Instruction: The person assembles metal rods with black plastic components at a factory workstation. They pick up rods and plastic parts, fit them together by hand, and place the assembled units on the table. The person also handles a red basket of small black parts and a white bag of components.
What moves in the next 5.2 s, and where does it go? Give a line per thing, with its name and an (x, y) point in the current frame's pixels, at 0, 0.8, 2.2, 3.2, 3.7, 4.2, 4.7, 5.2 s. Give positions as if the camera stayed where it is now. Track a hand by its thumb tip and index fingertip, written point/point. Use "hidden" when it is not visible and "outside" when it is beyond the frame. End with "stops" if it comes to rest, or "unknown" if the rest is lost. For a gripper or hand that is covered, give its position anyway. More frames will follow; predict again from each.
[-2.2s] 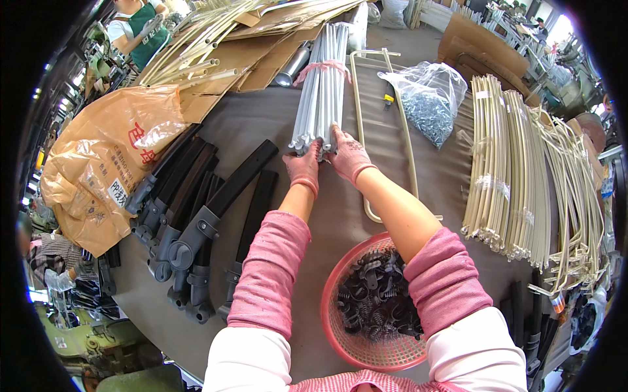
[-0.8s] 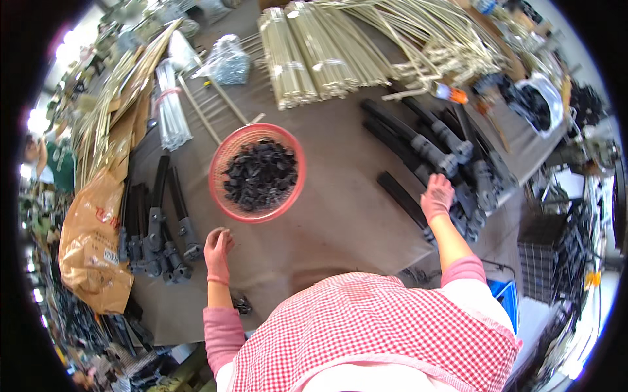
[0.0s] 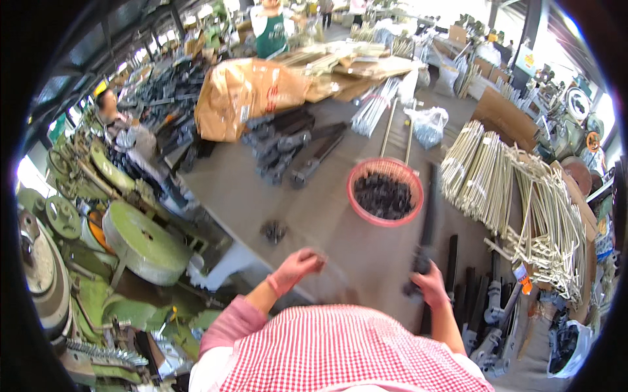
black tube with grey plastic joint: (425, 235) (218, 316) (217, 308) (190, 299) (195, 339) (200, 348) (176, 369) (158, 366)
small black plastic clip: hidden hidden (325, 255) (238, 290) (211, 349) hidden hidden hidden
left hand: (317, 258)/(324, 254) (220, 312)/(225, 311) (221, 303)/(220, 301) (167, 283)/(187, 284) (163, 317)/(183, 320) (187, 335)/(197, 341) (180, 379)/(176, 372) (162, 373)/(162, 365)
right hand: (413, 277)/(414, 260) (280, 232)/(286, 230) (321, 267)/(322, 260) (248, 289)/(241, 286) (216, 344)/(220, 341) (230, 380)/(234, 352) (174, 377)/(179, 370) (160, 373)/(166, 366)

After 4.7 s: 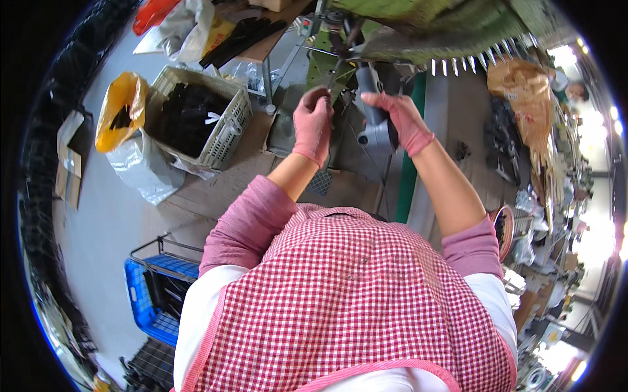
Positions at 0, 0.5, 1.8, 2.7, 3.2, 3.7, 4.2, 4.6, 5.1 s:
black tube with grey plastic joint: (371, 98) (340, 64) (304, 63) (500, 138) hidden hidden hidden hidden hidden
black tube with grey plastic joint: hidden hidden hidden (457, 312) (457, 312) (450, 312) (494, 274) (447, 166) (424, 152)
left hand: (325, 98)/(328, 89) (331, 70)/(330, 66) (258, 110)/(267, 108) (309, 162)/(311, 164) (330, 168)/(329, 168) (376, 177)/(371, 176) (408, 184)/(407, 186) (470, 141)/(463, 152) (410, 150)/(409, 159)
right hand: (367, 98)/(366, 101) (345, 71)/(348, 76) (313, 101)/(338, 83) (493, 137)/(488, 135) (425, 319)/(428, 336) (426, 312)/(427, 316) (469, 277)/(469, 274) (440, 190)/(432, 183) (441, 161)/(442, 156)

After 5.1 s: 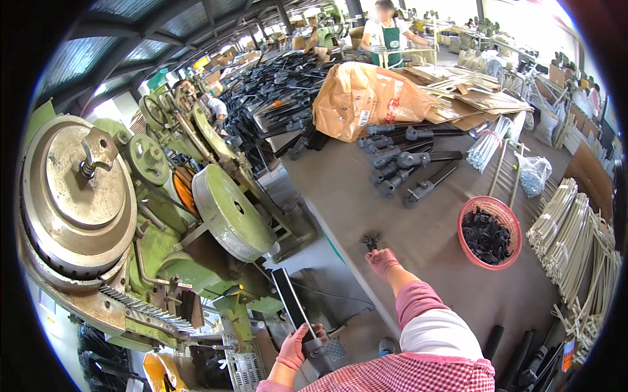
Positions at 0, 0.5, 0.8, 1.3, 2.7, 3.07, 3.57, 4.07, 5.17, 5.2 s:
black tube with grey plastic joint: (302, 323) (293, 331) (297, 338) (297, 336) (260, 325) (259, 330) (206, 316) (202, 326) (191, 334) (186, 332)
small black plastic clip: hidden hidden (374, 245) (388, 276) (281, 340) hidden hidden hidden hidden hidden
left hand: (303, 324)/(313, 326) (302, 332)/(307, 337) (301, 335)/(307, 341) (303, 335)/(309, 338) (244, 307)/(253, 309) (262, 322)/(270, 324) (214, 341)/(211, 332) (197, 340)/(206, 334) (218, 374)/(223, 372) (219, 372)/(224, 371)
right hand: (373, 263)/(371, 256) (372, 266)/(372, 252) (374, 260)/(375, 247) (385, 279)/(390, 268) (274, 357)/(286, 337) (279, 361)/(283, 353) (206, 332)/(218, 331) (212, 346)/(215, 335) (211, 351)/(220, 333) (207, 349)/(216, 332)

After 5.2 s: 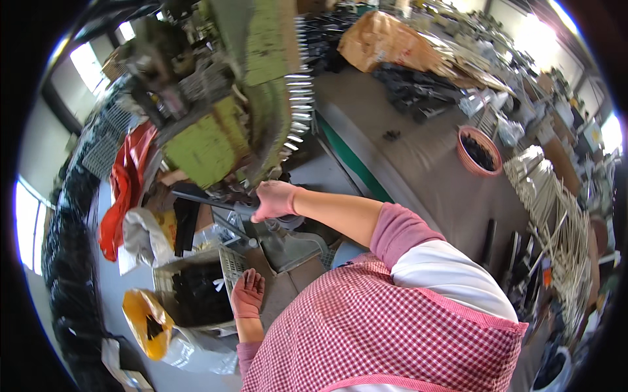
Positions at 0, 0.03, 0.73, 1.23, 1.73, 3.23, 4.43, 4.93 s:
black tube with grey plastic joint: (231, 204) (226, 200) (418, 112) hidden hidden hidden hidden hidden
black tube with grey plastic joint: (488, 247) (488, 247) (488, 247) (479, 261) (380, 169) (347, 186) (334, 181) (316, 191)
small black plastic clip: hidden hidden hidden hidden hidden (379, 199) (369, 183) (358, 204)
left hand: (240, 275)/(246, 272) (241, 273)/(247, 271) (288, 286)/(289, 290) (322, 242)/(328, 245) (396, 151)/(400, 158) (361, 173)/(365, 175) (347, 175)/(352, 177) (335, 181)/(339, 185)
right hand: (258, 221)/(266, 201) (255, 218)/(263, 198) (416, 128)/(415, 126) (476, 255)/(488, 256) (394, 160)/(394, 158) (387, 199)/(380, 199) (378, 189)/(371, 189) (359, 224)/(365, 201)

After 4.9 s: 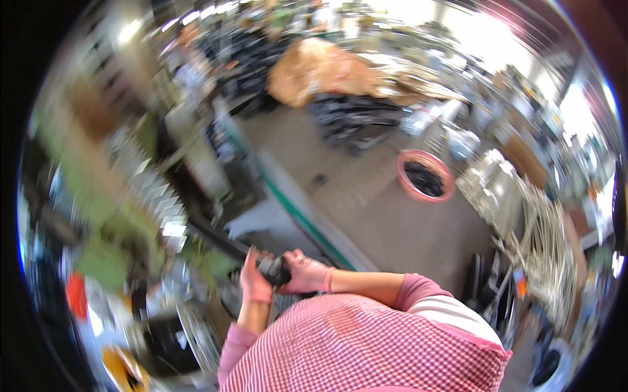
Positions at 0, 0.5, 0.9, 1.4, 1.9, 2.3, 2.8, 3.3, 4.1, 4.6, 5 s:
black tube with grey plastic joint: (240, 255) (193, 268) (162, 273) (169, 283) (170, 278) (161, 275) (291, 216) hidden hidden hidden hidden
black tube with grey plastic joint: (474, 282) (474, 282) (474, 282) (474, 282) (474, 282) (474, 282) (474, 282) (474, 282) (301, 209) (257, 237) (268, 234)
small black plastic clip: (319, 180) (319, 180) (319, 180) (319, 180) (319, 180) (319, 180) (319, 180) (319, 180) (319, 180) (326, 184) (321, 201)
left hand: (252, 248)/(257, 251) (195, 295)/(186, 288) (178, 283)/(176, 273) (194, 324)/(197, 316) (202, 335)/(207, 329) (202, 339)/(207, 333) (227, 353)/(232, 349) (243, 308)/(250, 308) (300, 208)/(298, 209) (249, 244)/(253, 242) (252, 234)/(272, 238)
right hand: (280, 291)/(287, 263) (193, 273)/(200, 269) (180, 280)/(185, 273) (195, 292)/(195, 270) (199, 292)/(199, 267) (188, 294)/(191, 267) (285, 224)/(285, 228) (443, 261)/(449, 264) (320, 228)/(317, 224) (329, 191)/(325, 183) (321, 206)/(317, 203)

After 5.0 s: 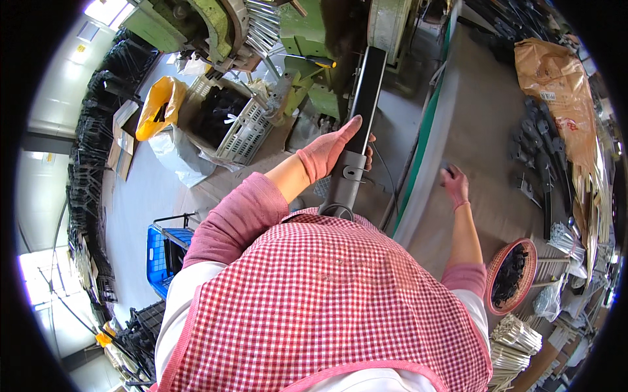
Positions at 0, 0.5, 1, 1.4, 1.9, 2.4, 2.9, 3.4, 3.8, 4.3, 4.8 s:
black tube with grey plastic joint: (355, 142) (301, 125) (272, 113) (228, 69) (238, 74) (255, 76) (230, 67) (398, 163) (550, 184) (551, 204) (551, 204)
small black plastic clip: (447, 169) (328, 161) (306, 122) hidden hidden hidden hidden hidden hidden hidden hidden
left hand: (358, 118)/(371, 141) (321, 98)/(339, 121) (282, 80)/(301, 91) (254, 88)/(263, 77) (251, 108)/(261, 103) (236, 129)/(249, 126) (234, 137)/(244, 135) (249, 158)/(250, 163) (283, 170)/(287, 176) (301, 153)/(305, 160) (343, 169)/(344, 175)
right hand: (442, 172)/(444, 165) (345, 163)/(345, 157) (287, 137)/(310, 123) (247, 81)/(260, 83) (250, 92)/(267, 86) (260, 103)/(283, 93) (239, 97)/(268, 94) (376, 167)/(375, 169) (544, 183)/(544, 189) (417, 247)/(424, 250) (340, 347)/(345, 351)

